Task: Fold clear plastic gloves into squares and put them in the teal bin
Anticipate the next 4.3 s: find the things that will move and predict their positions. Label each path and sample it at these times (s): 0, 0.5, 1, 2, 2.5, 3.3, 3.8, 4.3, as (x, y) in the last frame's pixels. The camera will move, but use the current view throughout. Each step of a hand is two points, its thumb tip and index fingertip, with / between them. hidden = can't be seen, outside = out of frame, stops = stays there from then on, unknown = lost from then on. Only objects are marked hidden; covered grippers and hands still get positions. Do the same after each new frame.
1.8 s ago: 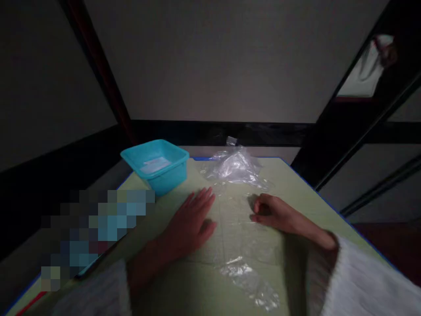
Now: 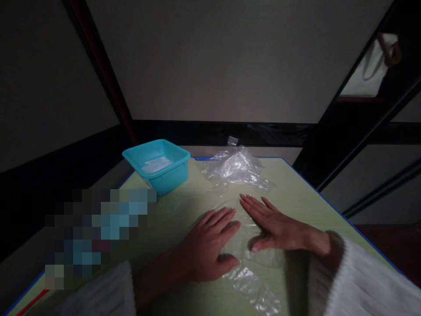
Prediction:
clear plastic glove: (241, 239) (236, 238) (230, 237) (229, 244) (228, 244) (224, 238) (225, 235) (227, 235)
left hand: (234, 263)/(240, 225) (226, 237)/(226, 209) (214, 212)/(211, 195) (223, 227)/(224, 204) (210, 222)/(209, 199) (207, 223)/(202, 192) (220, 243)/(224, 211) (218, 249)/(222, 211)
right hand: (250, 252)/(238, 201) (251, 252)/(237, 202) (248, 242)/(236, 202) (229, 225)/(223, 197) unknown

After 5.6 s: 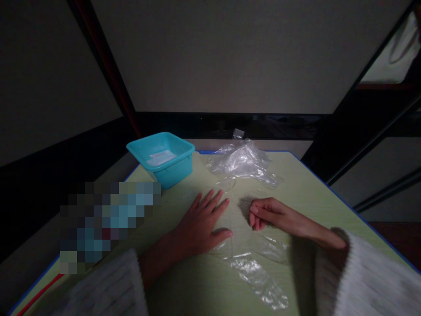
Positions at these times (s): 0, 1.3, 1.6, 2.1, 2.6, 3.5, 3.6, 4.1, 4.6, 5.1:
clear plastic glove: (237, 230) (238, 235) (238, 235) (240, 235) (241, 232) (243, 229) (243, 229) (240, 231) (242, 225) (240, 219)
left hand: (230, 234)/(229, 202) (227, 231)/(229, 201) (225, 225)/(229, 199) (233, 233)/(241, 222) (236, 247)/(245, 236) (233, 256)/(243, 213) (232, 255)/(242, 212) (227, 246)/(245, 222) (245, 297)/(256, 242) (247, 311)/(257, 245)
right hand: (249, 207)/(253, 224) (287, 308)/(301, 311) outside outside (294, 301)/(285, 315) (252, 210)/(244, 206) (253, 212)/(246, 211) (248, 221)/(241, 222) (251, 215)/(245, 215) (252, 213)/(244, 215)

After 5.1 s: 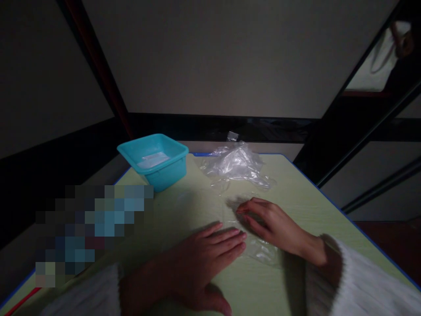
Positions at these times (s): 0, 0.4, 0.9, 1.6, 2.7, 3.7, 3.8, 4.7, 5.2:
clear plastic glove: (233, 223) (234, 223) (236, 230) (233, 230) (230, 230) (223, 234) (222, 236) (219, 236) (219, 236)
left hand: outside/(249, 249) (234, 312)/(247, 241) (230, 284)/(236, 228) (223, 243)/(224, 212) (217, 233)/(220, 209) (200, 211)/(207, 198) (197, 213)/(208, 195) (211, 229)/(219, 207) (212, 230)/(219, 208)
right hand: (244, 216)/(237, 218) (246, 214)/(239, 214) (261, 212)/(240, 204) (253, 203)/(237, 197) (226, 200)/(222, 186) (228, 204)/(224, 191) (231, 208)/(222, 190) (236, 268)/(216, 226) (243, 265)/(221, 240)

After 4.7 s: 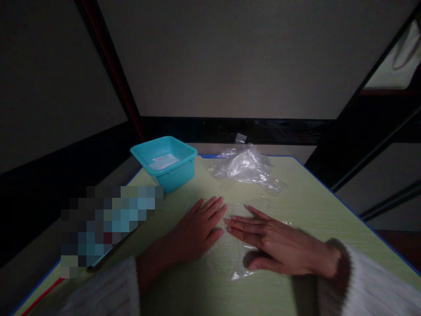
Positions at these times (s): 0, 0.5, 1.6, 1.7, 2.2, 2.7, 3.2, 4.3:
clear plastic glove: (229, 239) (229, 239) (239, 242) (240, 244) (244, 249) (244, 249) (238, 257) (239, 253)
left hand: (220, 231)/(227, 209) (221, 232)/(228, 210) (225, 255)/(231, 258) (226, 259)/(231, 262) (240, 299)/(254, 277) outside/(272, 285) (215, 217)/(223, 209) (224, 247)/(229, 213)
right hand: (247, 273)/(225, 229) (254, 270)/(231, 243) (254, 228)/(238, 221) (254, 230)/(237, 220) (253, 232)/(230, 221) (247, 241)/(225, 228) (256, 222)/(238, 213) (253, 235)/(234, 239)

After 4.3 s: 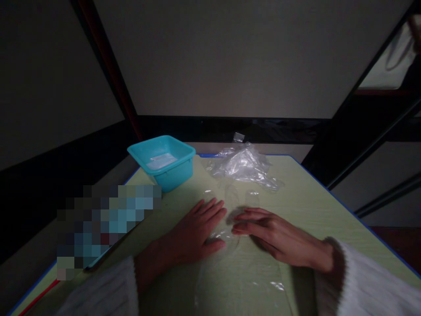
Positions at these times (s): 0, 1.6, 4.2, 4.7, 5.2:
clear plastic glove: (237, 251) (236, 249) (237, 235) (237, 234) (239, 225)
left hand: (222, 245)/(227, 212) (221, 230)/(229, 207) (221, 242)/(228, 240) (218, 235)/(228, 236) unknown
right hand: (251, 232)/(232, 237) (257, 246)/(243, 251) unknown

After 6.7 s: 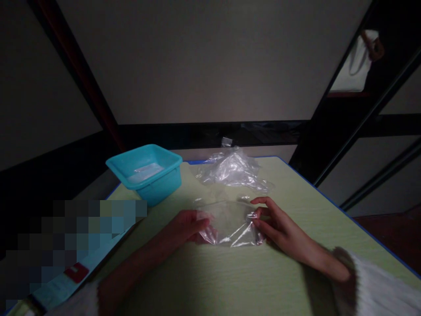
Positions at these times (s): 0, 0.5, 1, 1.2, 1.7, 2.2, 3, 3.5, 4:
left hand: (214, 222)/(214, 222) (211, 235)/(210, 219) (214, 236)/(211, 216) (214, 235)/(211, 215) (213, 230)/(207, 207) (211, 229)/(200, 200) (224, 272)/(230, 227) (220, 265)/(225, 224) (222, 269)/(228, 226)
right hand: (253, 220)/(251, 207) (252, 217)/(249, 204) (250, 218)/(251, 203) (250, 218)/(249, 203) (251, 219)/(249, 204) (253, 219)/(249, 205) (239, 273)/(226, 221) unknown

